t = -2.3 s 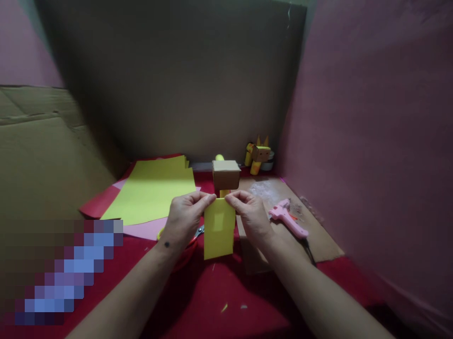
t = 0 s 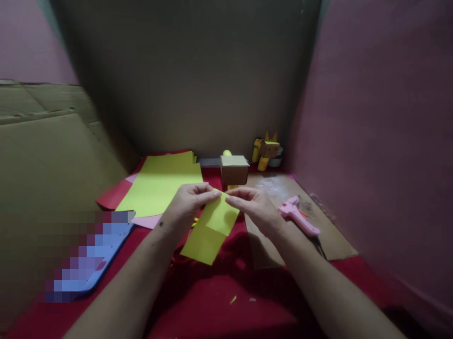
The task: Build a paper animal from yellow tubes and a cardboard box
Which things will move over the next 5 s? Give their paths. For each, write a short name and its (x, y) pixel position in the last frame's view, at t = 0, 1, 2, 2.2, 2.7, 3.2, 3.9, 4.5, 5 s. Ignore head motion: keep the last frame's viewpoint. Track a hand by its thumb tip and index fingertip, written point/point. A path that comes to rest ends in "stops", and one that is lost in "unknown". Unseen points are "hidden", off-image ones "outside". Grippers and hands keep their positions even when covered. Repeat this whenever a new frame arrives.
yellow paper piece: (211, 228) (219, 214) (210, 226) (214, 226) (222, 217) (226, 206) (213, 213) (226, 218) (235, 230)
left hand: (223, 194)/(219, 199) (216, 204)/(212, 208) (217, 212)/(218, 206) (214, 215)/(217, 209) (194, 188)/(197, 183) (212, 244)/(216, 231) (220, 218)/(213, 230) (215, 220)/(216, 222) (217, 221)/(213, 230)
right hand: (231, 194)/(229, 196) (241, 189)/(238, 194) (220, 222)/(221, 199) (232, 224)/(224, 208) (250, 213)/(240, 205) (253, 212)/(246, 200) (257, 217)/(241, 197) (234, 235)/(236, 219) (228, 236)/(225, 221)

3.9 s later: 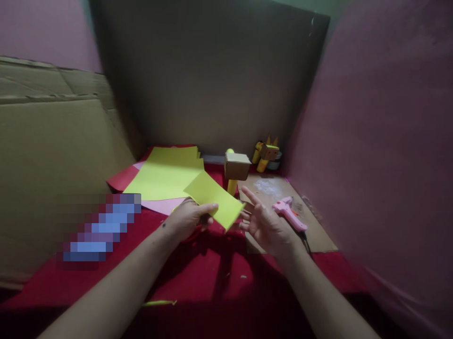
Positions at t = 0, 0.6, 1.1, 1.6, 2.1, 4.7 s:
yellow paper piece: (214, 200) (226, 205) (233, 215) (220, 199) (235, 191) (237, 196)
red and yellow scissors: (186, 226) (186, 226) (186, 226) (186, 226) (186, 226) (215, 224)
left hand: (221, 205)/(214, 214) (217, 205)/(217, 208) (218, 206)/(214, 213) (222, 204)/(218, 209) (204, 200)/(203, 207) (216, 230)/(211, 236)
right hand: (254, 201)/(240, 188) (232, 219)/(235, 208) (227, 219)/(224, 208) (231, 212)/(225, 204) (243, 198)/(244, 191) (248, 203)/(246, 195)

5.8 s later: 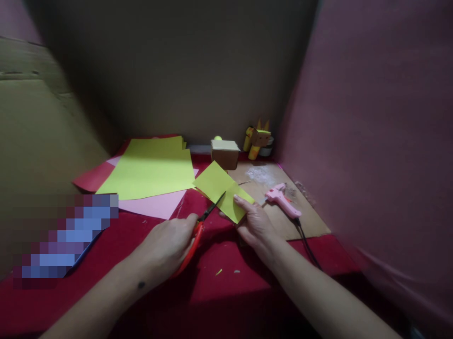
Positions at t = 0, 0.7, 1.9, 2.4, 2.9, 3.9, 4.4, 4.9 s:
yellow paper piece: (224, 191) (220, 194) (216, 201) (228, 208) (231, 206) (230, 213) (223, 203) (235, 182)
red and yellow scissors: (200, 223) (200, 222) (201, 223) (180, 226) (185, 211) (209, 192) (179, 184) (190, 205)
left hand: (200, 233)/(196, 236) (197, 234)/(195, 237) (202, 233)/(200, 238) (203, 220)/(200, 243) (206, 216)/(209, 212) (199, 207)/(208, 186) (188, 193)/(184, 183) unknown
right hand: (233, 197)/(233, 191) (230, 199)/(228, 193) (223, 204)/(219, 199) (227, 203)/(224, 197) (238, 197)/(232, 193) (224, 219)/(226, 188) (232, 210)/(225, 191) (245, 186)/(241, 176)

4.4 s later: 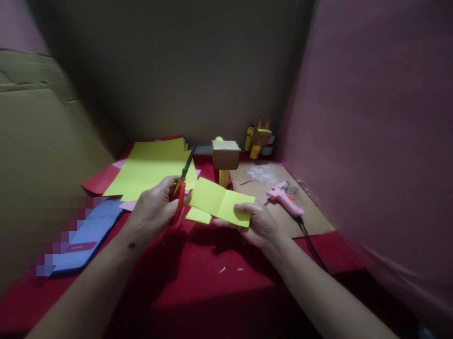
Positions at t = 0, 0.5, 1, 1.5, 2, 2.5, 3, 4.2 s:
yellow paper piece: (225, 202) (236, 182) (231, 190) stops
red and yellow scissors: (181, 185) (192, 204) (203, 225) (204, 226) (204, 226) (204, 226) (204, 225) hidden
right hand: (233, 209)/(226, 190) (246, 185)/(242, 175) (242, 189)/(233, 178) (243, 188)/(231, 176) (244, 186)/(233, 174) (241, 188)/(230, 175) (241, 188)/(230, 175) (236, 193)/(229, 181)

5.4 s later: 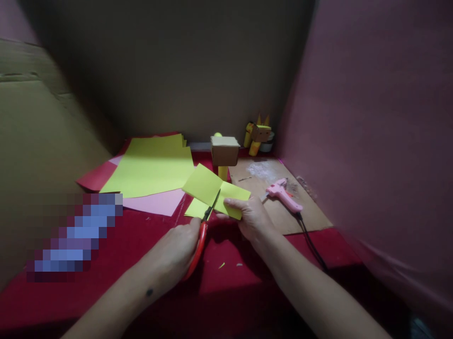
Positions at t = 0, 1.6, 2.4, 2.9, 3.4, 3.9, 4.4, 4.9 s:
yellow paper piece: (229, 198) (230, 204) (230, 179) (236, 182) (216, 201) (211, 203) (217, 194) (219, 194)
red and yellow scissors: (204, 224) (193, 218) (164, 237) (158, 230) stops
yellow paper offcut: (197, 209) (197, 209) (197, 209) (194, 215) (176, 164) (190, 158) (202, 154) (202, 154)
yellow paper offcut: hidden (207, 210) (207, 210) (217, 215) (183, 155) (194, 154) (204, 153) (204, 153)
left hand: (202, 241)/(203, 237) (205, 218)/(197, 237) (182, 214)/(180, 211) (211, 216)/(212, 200) (180, 159)/(178, 151) unknown
right hand: (223, 201)/(223, 189) (224, 205)/(224, 195) (226, 180)/(228, 172) (234, 181)/(237, 174) (212, 198)/(214, 193) (210, 201)/(213, 200) (217, 187)/(214, 190) (217, 189)/(214, 187)

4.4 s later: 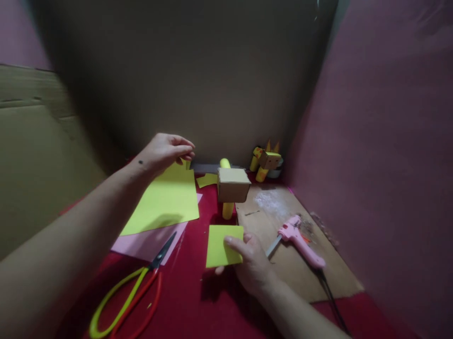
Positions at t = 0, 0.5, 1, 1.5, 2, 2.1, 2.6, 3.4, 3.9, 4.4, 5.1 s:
yellow paper piece: (224, 246) (226, 244) (225, 247) (227, 243) (226, 243) (226, 243) (226, 244) (225, 244) (226, 244) (225, 233) (222, 254)
red and yellow scissors: (142, 282) (142, 282) (149, 277) (151, 272) (192, 272) (194, 270) (200, 269) (199, 271) (169, 270) (155, 306) (155, 306)
left hand: (196, 152)/(196, 150) (218, 228)/(214, 236) (145, 290)/(142, 283) (139, 301)/(149, 268) (191, 280)/(197, 269) (192, 282)/(199, 264) (205, 278)/(208, 262) (206, 279)/(210, 268) (171, 278)/(166, 277) (218, 238)/(206, 254) (212, 245)/(208, 245)
right hand: (225, 239)/(221, 238) (225, 241)/(220, 234) (227, 240)/(218, 239) (228, 240)/(222, 236) (229, 238)/(221, 232) (228, 238)/(221, 232) (227, 239)/(218, 235) (226, 239)/(220, 235) (225, 242)/(220, 241) (235, 241)/(228, 226) (309, 252)/(298, 222)

